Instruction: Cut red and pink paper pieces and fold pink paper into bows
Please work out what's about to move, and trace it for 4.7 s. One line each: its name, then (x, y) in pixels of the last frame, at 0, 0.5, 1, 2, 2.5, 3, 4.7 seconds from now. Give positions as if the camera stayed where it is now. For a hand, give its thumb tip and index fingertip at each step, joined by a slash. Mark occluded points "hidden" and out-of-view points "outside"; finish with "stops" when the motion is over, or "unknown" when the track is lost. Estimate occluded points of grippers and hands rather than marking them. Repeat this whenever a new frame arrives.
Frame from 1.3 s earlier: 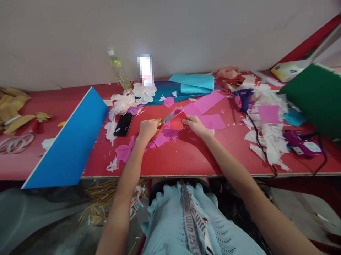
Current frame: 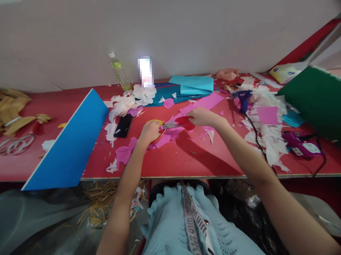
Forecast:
scissors with yellow and orange handles: (165, 126) (165, 128) (165, 129) (165, 129) (165, 130) (161, 125) (157, 124)
red paper piece: (184, 123) (184, 126) (183, 126) (183, 124) (183, 125) (187, 117) (172, 130)
left hand: (163, 130)/(163, 124) (163, 130)/(163, 126) (164, 130)/(164, 128) (165, 130)/(163, 131) (165, 131)/(164, 131) (160, 128)/(158, 123) (170, 124)/(170, 128)
right hand: (192, 119)/(191, 122) (187, 123)/(187, 125) (188, 122)/(186, 124) (189, 121)/(186, 121) (189, 121)/(186, 122) (193, 113)/(195, 117) (176, 129)/(174, 130)

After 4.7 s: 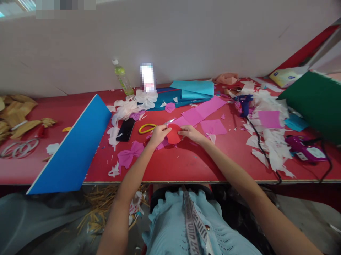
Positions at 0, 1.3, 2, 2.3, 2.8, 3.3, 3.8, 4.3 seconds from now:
scissors with yellow and orange handles: (159, 128) (159, 129) (159, 126) (158, 120) (162, 123) (163, 126) stops
red paper piece: (174, 134) (176, 127) (180, 120) (181, 121) (180, 122) (179, 124) stops
left hand: (172, 128)/(171, 132) (159, 131)/(154, 127) (159, 134)/(153, 129) (159, 127)/(154, 128) (160, 131)/(161, 127) (163, 131)/(161, 128) (162, 133)/(160, 131) (161, 131)/(157, 132)
right hand: (178, 133)/(175, 134) (181, 128)/(183, 131) (185, 124)/(186, 126) (185, 123)/(186, 126) (185, 124)/(187, 128) stops

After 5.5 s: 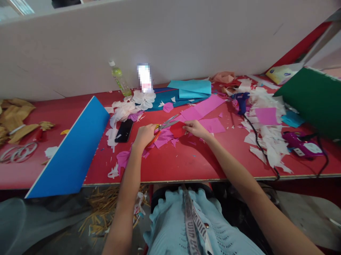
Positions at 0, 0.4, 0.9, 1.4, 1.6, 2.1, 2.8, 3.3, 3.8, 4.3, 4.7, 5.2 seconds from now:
red paper piece: (178, 130) (179, 129) (180, 129) (182, 130) (183, 131) (184, 131) (184, 131) (182, 122) (177, 125) stops
left hand: (158, 131)/(158, 128) (158, 130)/(157, 132) (159, 130)/(156, 133) (158, 130)/(160, 127) (160, 131)/(161, 129) (161, 132)/(160, 134) (162, 132)/(158, 137) (157, 129)/(158, 125) (161, 131)/(162, 128) (163, 129)/(161, 129) (164, 129)/(160, 130) (161, 129)/(160, 122)
right hand: (184, 128)/(187, 131) (185, 127)/(188, 130) (187, 127)/(191, 129) (189, 128)/(191, 129) (190, 129)/(192, 129) (191, 129)/(193, 130) (191, 128)/(192, 130) (187, 122)/(189, 127) (181, 125)/(183, 129) stops

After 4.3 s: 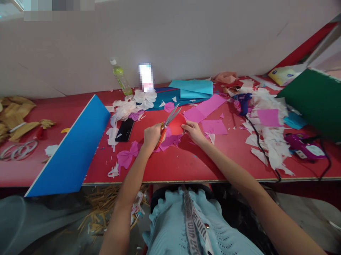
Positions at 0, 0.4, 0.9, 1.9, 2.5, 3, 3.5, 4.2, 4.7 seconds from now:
right hand: (181, 126)/(182, 129) (182, 126)/(182, 128) (182, 125)/(182, 128) (183, 125)/(183, 127) (184, 125)/(186, 130) (188, 125)/(192, 129) stops

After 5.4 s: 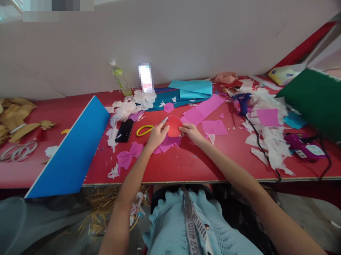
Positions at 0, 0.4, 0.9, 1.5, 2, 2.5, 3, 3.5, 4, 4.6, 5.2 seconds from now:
scissors with yellow and orange handles: (155, 127) (155, 127) (155, 127) (155, 127) (155, 127) (155, 127) (155, 127) (155, 127) (157, 129) (164, 128) (172, 127)
red paper piece: (174, 127) (173, 128) (174, 128) (177, 132) (178, 129) (177, 128) (178, 128) (178, 129) (179, 129) (181, 126) (183, 127)
left hand: (166, 126)/(168, 127) (170, 129)/(167, 134) (171, 130)/(169, 133) (172, 134)/(168, 137) (171, 132)/(172, 131) (170, 132)/(170, 132) (171, 132)/(171, 133) (169, 131)/(170, 132) (160, 135)/(152, 129) unknown
right hand: (179, 129)/(180, 131) (178, 129)/(178, 131) (179, 127)/(179, 130) (181, 129)/(178, 128) (182, 125)/(181, 127) (182, 125)/(180, 127) (181, 126)/(180, 127) (182, 125)/(181, 128) (183, 124)/(182, 126) (186, 122)/(184, 123) (185, 121)/(182, 123)

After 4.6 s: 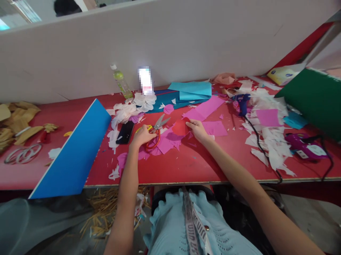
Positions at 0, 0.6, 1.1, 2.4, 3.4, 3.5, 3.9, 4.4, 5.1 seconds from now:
scissors with yellow and orange handles: (164, 130) (172, 128) (171, 130) (168, 130) (167, 130) (167, 130) (167, 130) (166, 136) (171, 140)
red paper piece: (181, 127) (182, 128) (182, 129) (181, 132) (179, 131) (179, 131) (179, 132) (185, 134) (193, 137)

